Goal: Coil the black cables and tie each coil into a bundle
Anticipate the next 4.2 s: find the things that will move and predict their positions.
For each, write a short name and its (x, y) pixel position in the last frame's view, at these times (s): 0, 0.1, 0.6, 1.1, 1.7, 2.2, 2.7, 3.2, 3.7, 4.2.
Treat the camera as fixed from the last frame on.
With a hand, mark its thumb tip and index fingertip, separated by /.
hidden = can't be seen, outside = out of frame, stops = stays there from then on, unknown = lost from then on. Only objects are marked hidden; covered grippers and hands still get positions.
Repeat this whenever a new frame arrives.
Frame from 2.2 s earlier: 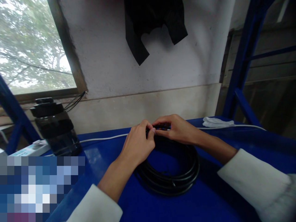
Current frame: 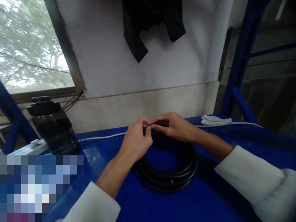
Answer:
left hand: (149, 127)/(151, 125) (150, 129)/(151, 125) (150, 129)/(152, 126) (152, 127)/(153, 125) (151, 126)/(151, 125) (152, 125)/(152, 126) (155, 125)/(153, 129) (155, 127)/(154, 131) (153, 129)/(156, 127) (153, 130)/(155, 127)
right hand: (152, 128)/(150, 129) (152, 127)/(150, 129) (151, 126)/(152, 131) (151, 125)/(152, 130) (153, 128)/(151, 128) (153, 127)/(151, 129) (152, 126)/(151, 128) (153, 127)/(152, 130) (153, 126)/(153, 132) (154, 128)/(157, 134)

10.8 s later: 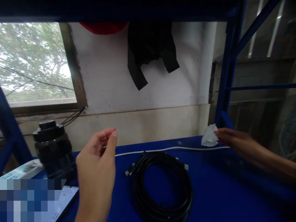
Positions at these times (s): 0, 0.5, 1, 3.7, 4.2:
crumpled white wrapper: (210, 136) (212, 148) stops
left hand: (118, 133)/(114, 130) (128, 139)/(130, 137) (134, 146)/(137, 144) (137, 151)/(141, 150) (136, 150)/(139, 148)
right hand: (218, 134)/(216, 134) (218, 145)/(219, 147) (227, 141)/(230, 144) (223, 141)/(229, 145) (193, 133)/(197, 139)

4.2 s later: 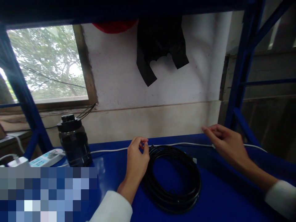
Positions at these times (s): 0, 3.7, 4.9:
coiled black cable: (171, 179) (213, 174) (214, 177)
left hand: (146, 143)/(149, 142) (143, 135)/(139, 139) (146, 147)/(149, 148)
right hand: (203, 129)/(207, 135) (228, 177)/(215, 154) (220, 134)/(224, 146)

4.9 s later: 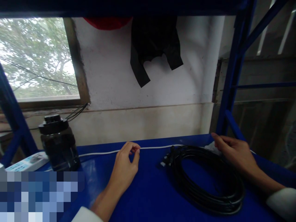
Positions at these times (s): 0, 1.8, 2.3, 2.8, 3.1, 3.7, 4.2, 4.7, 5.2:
left hand: (138, 150)/(141, 150) (142, 151)/(140, 157) stops

